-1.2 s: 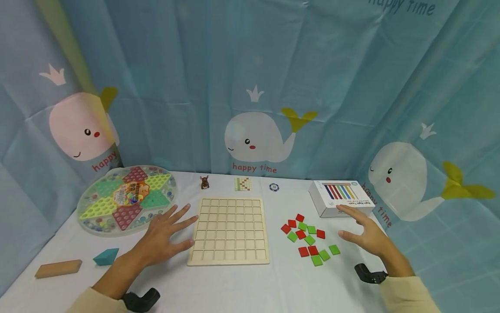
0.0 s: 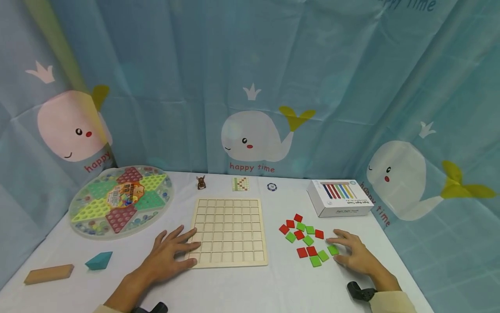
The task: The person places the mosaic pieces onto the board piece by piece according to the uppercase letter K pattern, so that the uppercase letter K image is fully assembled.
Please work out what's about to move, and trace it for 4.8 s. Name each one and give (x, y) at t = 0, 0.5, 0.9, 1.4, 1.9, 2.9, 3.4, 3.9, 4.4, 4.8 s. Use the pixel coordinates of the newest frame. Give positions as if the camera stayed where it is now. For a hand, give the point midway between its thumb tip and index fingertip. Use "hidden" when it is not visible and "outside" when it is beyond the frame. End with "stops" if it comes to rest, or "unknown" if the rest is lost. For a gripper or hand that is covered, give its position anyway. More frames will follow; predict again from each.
green square mosaic tile: (333, 250) (334, 245) (325, 233) (306, 216) (269, 202) (221, 198) (212, 202) stops
right hand: (327, 251) (327, 247) (320, 236) (301, 221) (263, 204) (213, 199) (204, 203) (202, 203) (213, 204) (246, 216)

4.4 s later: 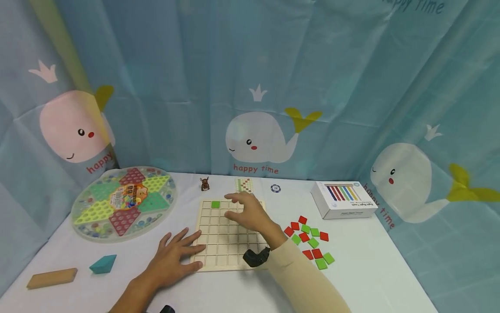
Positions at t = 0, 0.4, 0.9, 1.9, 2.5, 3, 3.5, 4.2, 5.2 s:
green square mosaic tile: (329, 258) (329, 258) (329, 258) (329, 258) (333, 253) (329, 237) (311, 220) (266, 202) (222, 203)
right hand: (219, 207) (253, 219) (297, 240) (325, 259) (330, 256) (326, 240) (308, 225) (262, 206) (217, 204)

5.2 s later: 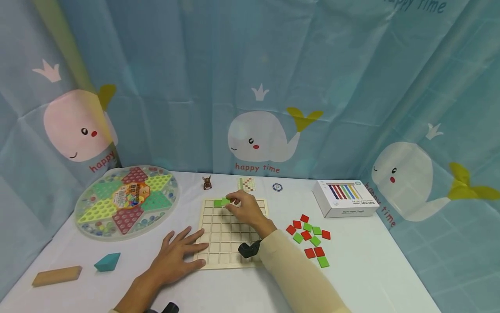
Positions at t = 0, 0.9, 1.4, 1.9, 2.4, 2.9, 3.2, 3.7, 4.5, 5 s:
green square mosaic tile: (225, 202) (217, 210) stops
green square mosaic tile: (323, 262) (323, 262) (323, 262) (323, 262) (323, 262) (323, 262) (323, 262) (323, 261) (322, 245) (296, 232)
right hand: (219, 203) (211, 211) (220, 200) (252, 215) (290, 232) (317, 254) (321, 264) (319, 265) (317, 249) (293, 235)

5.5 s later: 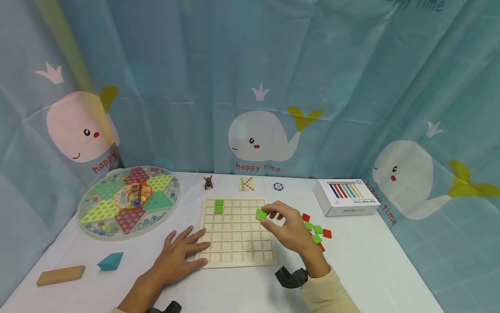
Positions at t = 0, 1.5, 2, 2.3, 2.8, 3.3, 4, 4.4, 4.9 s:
green square mosaic tile: (261, 215) (219, 217) stops
green square mosaic tile: (299, 236) (299, 236) (299, 236) (299, 236) (299, 236) (299, 236) (299, 236) (299, 236) (303, 224)
right hand: (256, 218) (212, 218) (215, 218) (228, 216) (261, 223) (289, 226) (295, 238) (295, 238) (298, 226)

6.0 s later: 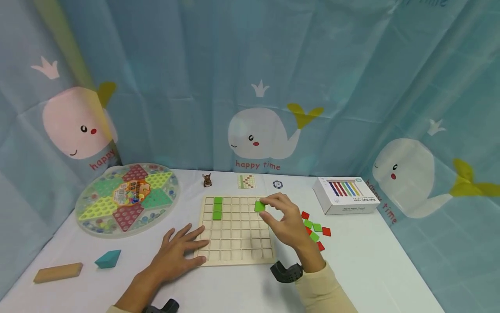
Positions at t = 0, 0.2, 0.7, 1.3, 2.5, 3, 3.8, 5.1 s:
green square mosaic tile: (259, 206) (244, 208) (221, 219) (216, 223) stops
green square mosaic tile: (315, 237) (315, 237) (315, 237) (315, 237) (315, 237) (315, 237) (314, 235) (314, 222)
right hand: (255, 209) (238, 210) (215, 221) (210, 225) (267, 222) (307, 222) (311, 239) (311, 225)

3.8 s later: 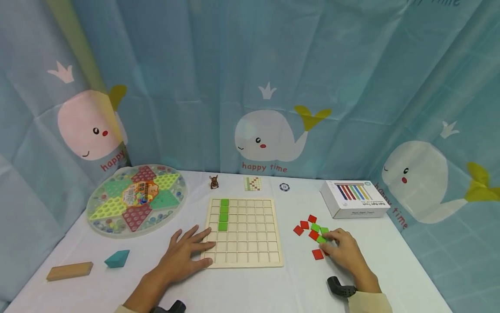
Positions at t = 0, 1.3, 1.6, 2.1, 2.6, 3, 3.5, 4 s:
green square mosaic tile: (321, 239) (322, 226) (306, 223) (266, 222) (233, 227) (223, 234) stops
right hand: (319, 243) (318, 229) (301, 227) (260, 226) (227, 230) (216, 237) (215, 238) (217, 232)

